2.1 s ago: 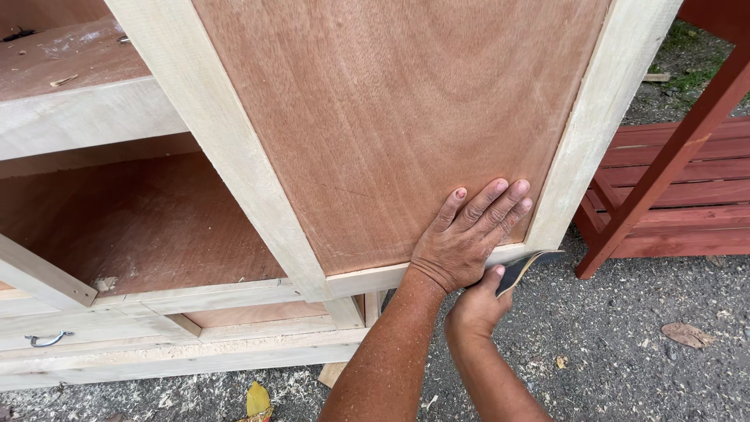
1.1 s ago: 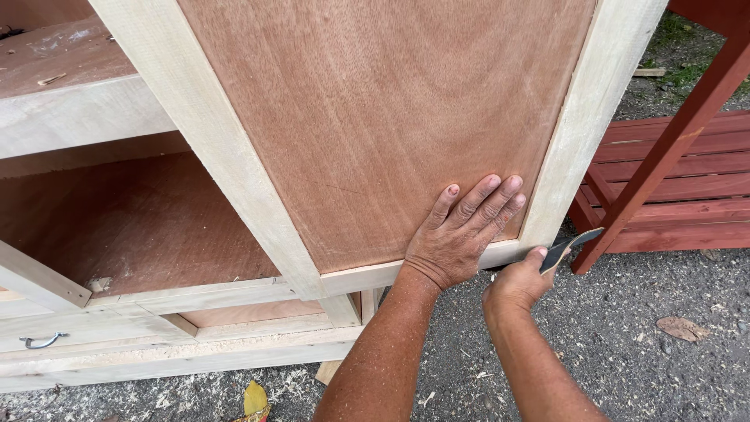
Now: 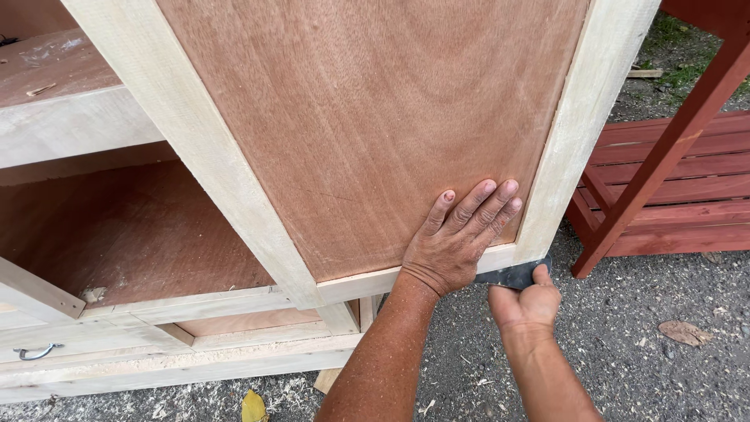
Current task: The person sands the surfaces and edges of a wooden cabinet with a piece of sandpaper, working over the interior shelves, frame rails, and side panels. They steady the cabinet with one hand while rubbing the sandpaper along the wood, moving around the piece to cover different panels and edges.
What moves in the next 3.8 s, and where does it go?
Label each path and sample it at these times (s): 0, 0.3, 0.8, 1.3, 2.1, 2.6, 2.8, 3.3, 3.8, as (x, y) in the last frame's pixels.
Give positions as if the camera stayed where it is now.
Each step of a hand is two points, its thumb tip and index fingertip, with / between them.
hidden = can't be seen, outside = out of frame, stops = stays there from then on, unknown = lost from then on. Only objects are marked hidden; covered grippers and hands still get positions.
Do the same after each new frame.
dark folded sandpaper sheet: (516, 275) (525, 278) (522, 276) (542, 262) (523, 258) (589, 176) (568, 195) (556, 193) (554, 218)
left hand: (483, 236)/(519, 199) (485, 237)/(521, 200) (488, 239)/(521, 199) (499, 245)/(519, 198) (502, 254)/(516, 200) (479, 237)/(517, 201) (475, 234)/(514, 199) (476, 185)/(502, 131) (495, 148)/(515, 92)
right hand: (540, 266)/(522, 240) (550, 267)/(532, 239) (551, 271)/(533, 245) (532, 262)/(516, 247) (499, 268)/(526, 257) (560, 225)/(568, 211) (527, 221)/(533, 211) (523, 215)/(519, 200) (523, 232)/(517, 220)

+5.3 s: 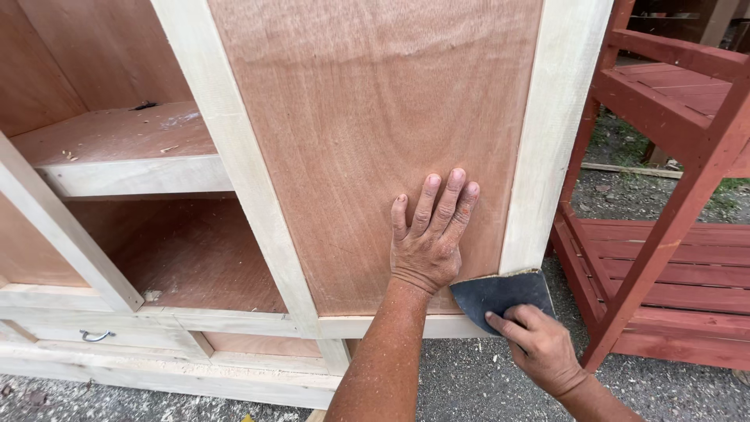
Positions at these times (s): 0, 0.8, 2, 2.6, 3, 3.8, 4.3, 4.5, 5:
dark folded sandpaper sheet: (504, 298) (535, 181) (536, 187) (521, 210) (580, 44) (549, 267) (552, 261) (544, 262) (600, 122)
left hand: (445, 224)/(470, 184) (445, 226)/(459, 184) (446, 226)/(462, 184) (443, 227)/(460, 185) (454, 223)/(461, 182) (474, 171)/(488, 117) (469, 189)/(489, 142) (469, 189)/(490, 141) (471, 187)/(496, 141)
right hand: (504, 311)/(484, 298) (499, 223)/(494, 204) (501, 217)/(493, 206) (493, 235)/(508, 192) (548, 109)/(582, 63) (538, 271)/(532, 255) (551, 270)/(550, 257) (506, 301)/(536, 268) (564, 171)/(564, 154)

